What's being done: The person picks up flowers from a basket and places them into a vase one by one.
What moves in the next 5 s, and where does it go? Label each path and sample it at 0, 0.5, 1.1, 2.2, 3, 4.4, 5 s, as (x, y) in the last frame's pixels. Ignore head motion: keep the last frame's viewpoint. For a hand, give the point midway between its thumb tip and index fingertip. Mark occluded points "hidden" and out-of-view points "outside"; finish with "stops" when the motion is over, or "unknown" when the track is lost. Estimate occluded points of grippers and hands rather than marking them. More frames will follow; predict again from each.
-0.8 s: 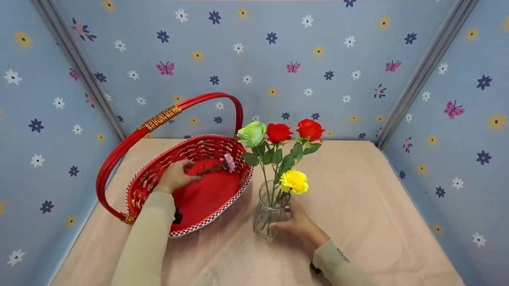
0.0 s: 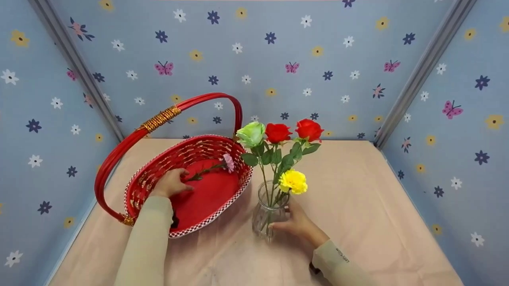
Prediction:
pink carnation: (216, 167) (215, 168) (215, 169) (218, 160) (221, 148) (230, 128) (229, 120)
left hand: (187, 177) (186, 183) (190, 183) (190, 173) (192, 165) (210, 156) (220, 153)

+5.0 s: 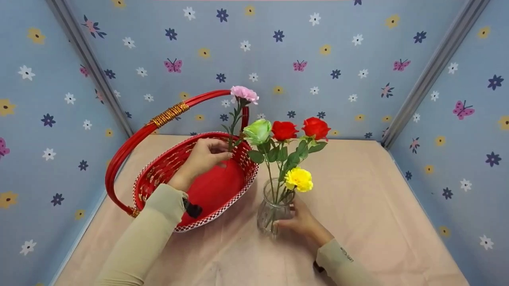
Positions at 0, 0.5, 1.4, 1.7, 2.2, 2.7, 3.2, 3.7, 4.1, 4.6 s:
pink carnation: (236, 117) (239, 116) (245, 108) (248, 112) (250, 127) (244, 139) (250, 140) (252, 153) (249, 157) (249, 156)
left hand: (227, 150) (232, 152) (244, 148) (251, 152) (255, 163) (254, 167) (258, 166) (263, 177) (261, 181) (251, 182)

